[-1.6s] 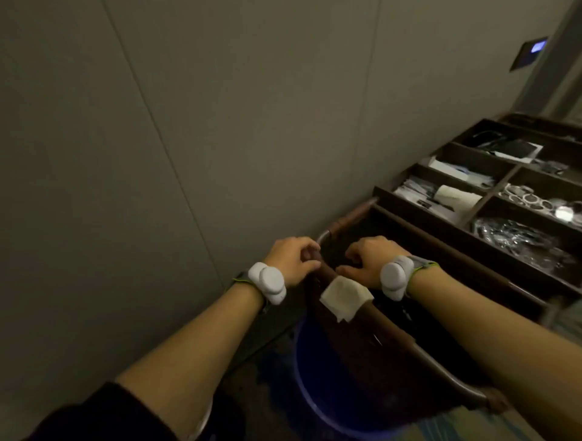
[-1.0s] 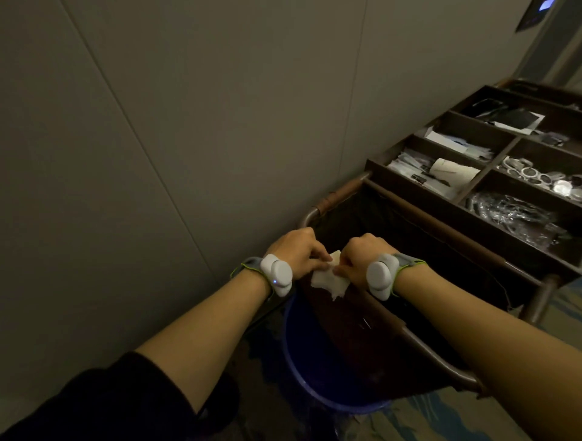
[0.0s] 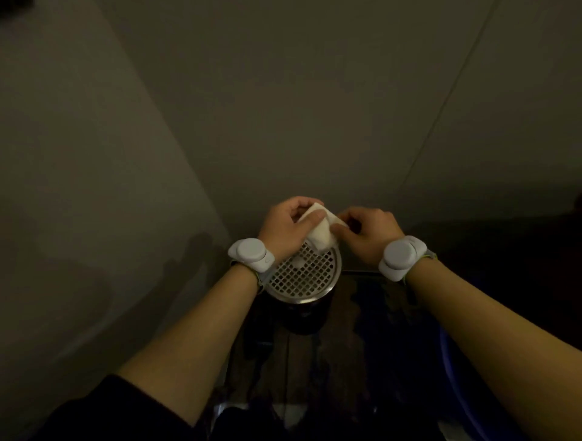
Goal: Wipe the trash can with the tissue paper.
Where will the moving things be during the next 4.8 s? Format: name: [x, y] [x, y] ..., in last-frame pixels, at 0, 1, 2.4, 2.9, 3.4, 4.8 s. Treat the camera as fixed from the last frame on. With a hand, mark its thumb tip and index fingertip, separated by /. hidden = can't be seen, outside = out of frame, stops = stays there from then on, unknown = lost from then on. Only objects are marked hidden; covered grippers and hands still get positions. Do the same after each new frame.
folded white tissue paper: [321, 227] [285, 350] [267, 310] [267, 304] [269, 307] [275, 310]
left hand: [320, 213]/[321, 205] [288, 334]/[286, 328] [267, 301]/[265, 303] [266, 297]/[266, 301] [268, 296]/[267, 300] [273, 298]/[272, 306]
right hand: [334, 224]/[334, 225] [299, 348]/[299, 338] [307, 319]/[310, 313] [306, 312]/[307, 307] [307, 310]/[311, 314] [301, 313]/[302, 310]

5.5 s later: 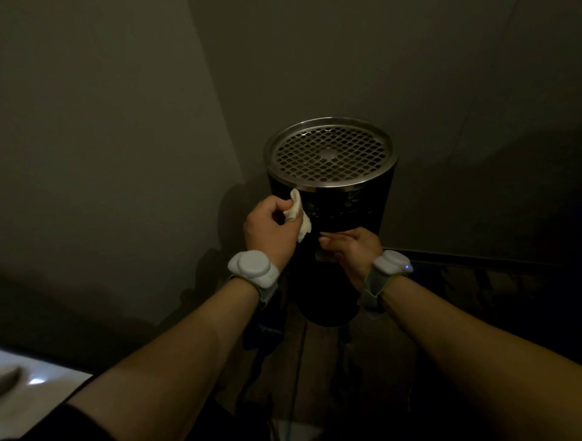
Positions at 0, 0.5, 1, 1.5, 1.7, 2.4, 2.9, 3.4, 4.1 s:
folded white tissue paper: [298, 215] [310, 228] [291, 222] [301, 224] [294, 213] [306, 211] [309, 225] [289, 215] [310, 209]
left hand: [300, 210]/[297, 213] [308, 228]/[307, 226] [288, 215]/[292, 214] [298, 218]/[289, 217] [289, 208]/[281, 206] [311, 208]/[301, 213] [312, 226]/[304, 231] [288, 210]/[283, 209] [312, 209]/[305, 213]
right hand: [320, 245]/[319, 237] [326, 253]/[326, 239] stops

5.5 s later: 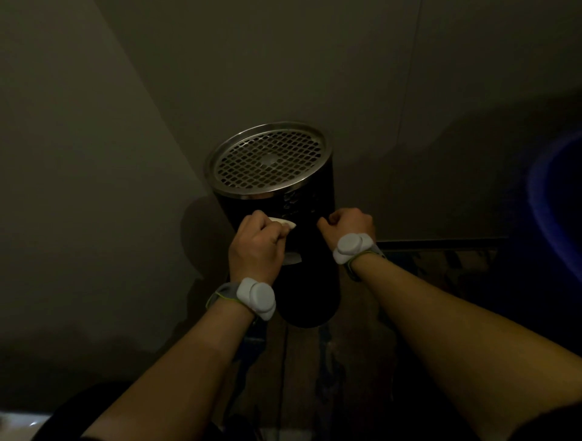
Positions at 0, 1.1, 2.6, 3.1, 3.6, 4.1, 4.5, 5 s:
folded white tissue paper: [283, 224] [279, 213] [280, 221] [290, 202] [312, 188] [316, 200] [304, 216] [289, 209]
left hand: [282, 230]/[279, 238] [278, 214]/[274, 224] [282, 224]/[284, 228] [293, 219]/[298, 202] [315, 217]/[321, 197] [324, 224]/[322, 211] [302, 249]/[309, 224] [286, 231]/[294, 211]
right hand: [320, 218]/[327, 231] [319, 222]/[329, 238] [321, 222]/[331, 236] [322, 221]/[330, 234] [323, 224]/[335, 240] [323, 223]/[331, 240] [319, 224]/[325, 233] [319, 224]/[326, 234]

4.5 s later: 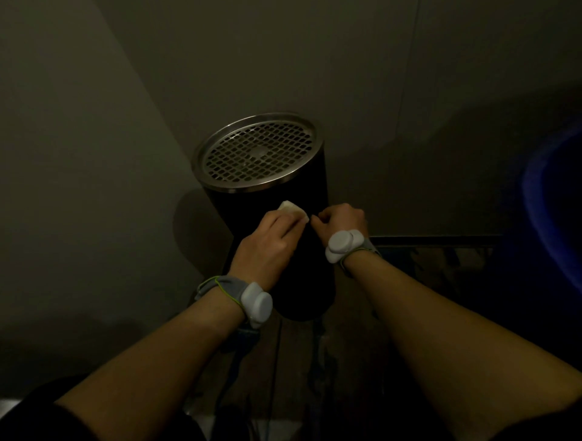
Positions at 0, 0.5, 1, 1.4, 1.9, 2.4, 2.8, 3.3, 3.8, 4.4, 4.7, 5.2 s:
folded white tissue paper: [294, 210] [277, 203] [303, 186] [302, 202] [274, 223] [247, 252] [249, 261] [243, 271] [248, 266] [242, 252] [239, 244] [250, 257]
left hand: [291, 244]/[299, 218] [275, 225]/[283, 205] [303, 214]/[310, 195] [302, 231]/[309, 209] [265, 235]/[272, 224] [239, 255]/[239, 239] [241, 254]/[244, 251] [238, 268]/[236, 269] [246, 260]/[246, 261] [238, 248]/[235, 245] [239, 244]/[236, 242] [247, 259]/[247, 260]
right hand: [311, 218]/[317, 228] [311, 218]/[318, 229] [314, 218]/[323, 234] [310, 218]/[320, 235] [310, 217]/[320, 235] [256, 247]/[262, 243] [257, 250]/[267, 246] [297, 235]/[306, 243] [313, 230]/[323, 250] stops

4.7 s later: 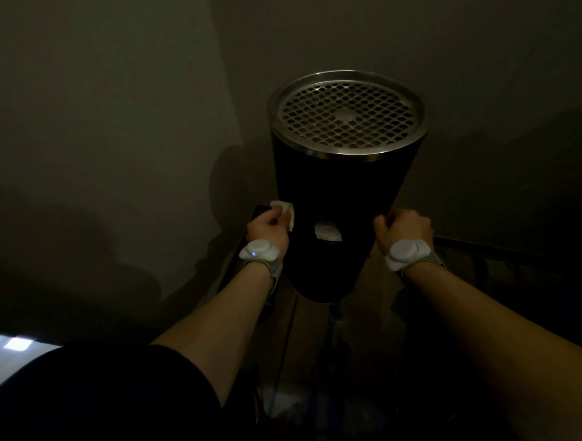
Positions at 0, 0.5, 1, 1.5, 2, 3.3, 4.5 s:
folded white tissue paper: [284, 214] [294, 230] [302, 246] [308, 237] [320, 252] [345, 242] [302, 250]
left hand: [286, 214]/[280, 211] [292, 231]/[290, 232] [296, 248]/[294, 244] [306, 238]/[302, 240] [317, 253]/[311, 256] [352, 242]/[345, 253] [302, 251]/[300, 254]

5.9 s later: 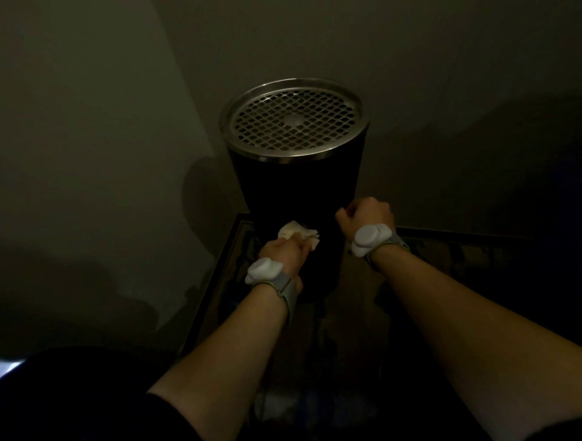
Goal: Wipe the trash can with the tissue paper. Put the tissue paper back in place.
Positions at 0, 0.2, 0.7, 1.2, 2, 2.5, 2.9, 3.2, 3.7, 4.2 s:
folded white tissue paper: [299, 235] [297, 238] [266, 238] [259, 221] [287, 241] [290, 201] outside outside hidden hidden
left hand: [299, 236]/[298, 238] [296, 240]/[295, 243] [263, 240]/[265, 241] [259, 229]/[260, 225] [284, 244]/[280, 241] [263, 189]/[275, 188] outside outside unknown
right hand: [337, 210]/[349, 226] [337, 210]/[348, 227] [339, 210]/[347, 225] [339, 210]/[348, 225] [317, 219]/[327, 236] [305, 181]/[301, 193] outside outside unknown

